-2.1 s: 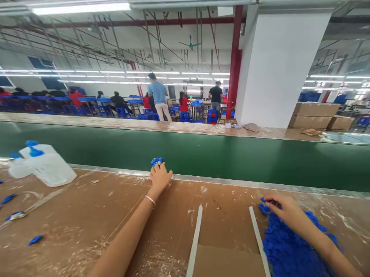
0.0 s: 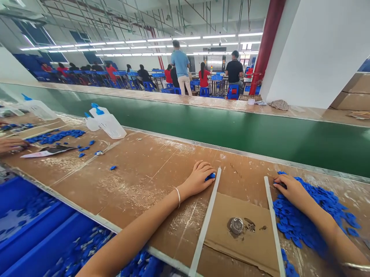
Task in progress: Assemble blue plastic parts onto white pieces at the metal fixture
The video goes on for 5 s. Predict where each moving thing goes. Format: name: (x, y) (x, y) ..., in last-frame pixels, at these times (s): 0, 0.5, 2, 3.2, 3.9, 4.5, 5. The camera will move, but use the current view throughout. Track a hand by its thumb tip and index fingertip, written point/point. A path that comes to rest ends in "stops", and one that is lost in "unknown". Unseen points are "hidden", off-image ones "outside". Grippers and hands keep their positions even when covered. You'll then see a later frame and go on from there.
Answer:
blue and white plastic piece: (211, 176) (218, 184) (231, 211) (232, 211) (226, 215) (192, 181) (175, 164)
small blue plastic cap: hidden (266, 189) (241, 209) (241, 211) (228, 210) hidden hidden
left hand: (213, 179)/(217, 174) (219, 188)/(224, 183) (231, 220)/(228, 204) (232, 218)/(227, 206) (229, 221)/(224, 212) (179, 163)/(182, 163) (197, 172)/(202, 170)
right hand: (276, 183)/(275, 186) (265, 191)/(264, 184) (245, 216)/(243, 199) (243, 217)/(244, 202) (233, 227)/(225, 216) (285, 188)/(280, 191) (279, 186)/(274, 189)

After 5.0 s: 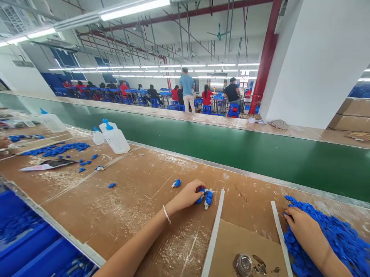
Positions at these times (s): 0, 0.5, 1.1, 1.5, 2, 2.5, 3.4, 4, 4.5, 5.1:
blue and white plastic piece: (202, 191) (204, 190) (207, 189) (239, 239) (239, 245) (236, 243) (192, 193) (180, 179) stops
blue and white plastic piece: (198, 200) (198, 200) (198, 200) (198, 200) (198, 200) (198, 200) (198, 200) (198, 200) (192, 193) (212, 194)
small blue plastic cap: hidden (265, 223) (247, 263) (255, 239) (246, 244) (235, 239) hidden hidden hidden hidden
small blue plastic cap: hidden hidden hidden hidden hidden hidden (278, 200) hidden hidden (250, 261)
right hand: (288, 212)/(284, 215) (271, 227)/(263, 213) (253, 271)/(243, 245) (261, 244)/(255, 226) (251, 252)/(248, 235) (245, 267)/(236, 247) (279, 200)/(273, 197) (284, 209)/(276, 205) (286, 209)/(276, 205) (257, 269)/(247, 243)

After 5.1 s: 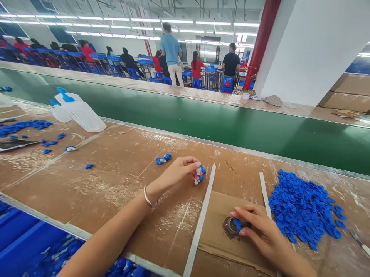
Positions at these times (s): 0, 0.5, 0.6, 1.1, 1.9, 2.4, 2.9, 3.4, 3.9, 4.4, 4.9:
blue and white plastic piece: (198, 171) (221, 197) (225, 204) (226, 210) (219, 205) (193, 162) (185, 165) (178, 167) stops
blue and white plastic piece: (203, 170) (203, 170) (203, 170) (203, 170) (203, 170) (203, 170) (203, 170) (202, 171) (204, 174) (215, 181) (218, 189)
small blue plastic cap: (237, 225) (244, 211) (244, 205) (232, 206) (220, 202) hidden hidden hidden hidden hidden hidden
small blue plastic cap: hidden hidden hidden hidden hidden hidden (257, 200) (253, 206) (247, 215) (240, 227) (233, 227)
left hand: (202, 164)/(200, 170) (221, 190)/(223, 193) (224, 199)/(227, 199) (223, 209)/(230, 203) (220, 200)/(225, 199) (198, 159)/(199, 160) (181, 162)/(182, 164) (204, 174)/(206, 172) (208, 178)/(207, 174) (216, 183)/(216, 174) (221, 192)/(220, 183)
right hand: (243, 229)/(235, 211) (247, 218)/(241, 196) (248, 211)/(242, 190) (235, 212)/(234, 199) (226, 221)/(219, 202) (275, 202)/(267, 204) (260, 197)/(253, 198) (266, 200)/(251, 195) (264, 198)/(254, 197) (245, 230)/(232, 219) (238, 231)/(230, 214)

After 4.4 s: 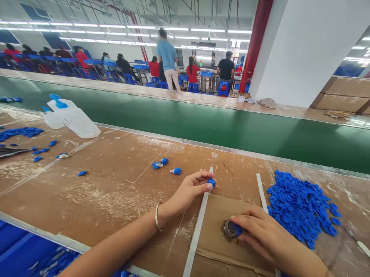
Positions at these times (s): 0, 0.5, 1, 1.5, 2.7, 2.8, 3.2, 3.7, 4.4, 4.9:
blue and white plastic piece: (212, 183) (215, 191) (226, 217) (209, 187) (223, 224) (223, 221) hidden hidden (179, 176) (179, 176)
small blue plastic cap: (238, 229) (230, 229) (236, 214) (232, 228) (223, 220) (221, 217) hidden hidden hidden hidden
small blue plastic cap: hidden hidden hidden hidden hidden hidden hidden hidden (261, 200) (232, 228)
left hand: (213, 185)/(213, 176) (218, 194)/(217, 185) (227, 225)/(227, 205) (214, 187)/(210, 180) (225, 228)/(220, 208) (223, 226)/(220, 207) (189, 175)/(194, 176) (188, 171)/(189, 176) (191, 194)/(195, 190) (208, 188)/(208, 185)
right hand: (243, 232)/(230, 221) (236, 233)/(227, 216) (240, 221)/(235, 201) (239, 232)/(228, 218) (231, 239)/(221, 225) (233, 239)/(222, 218) (274, 211)/(266, 209) (270, 203)/(264, 208) (263, 203)/(256, 197) (241, 232)/(223, 221)

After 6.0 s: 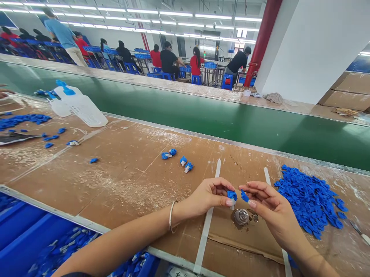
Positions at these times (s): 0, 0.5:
small blue plastic cap: (245, 196) (234, 197)
right hand: (248, 202)/(248, 187) (240, 205)/(234, 203)

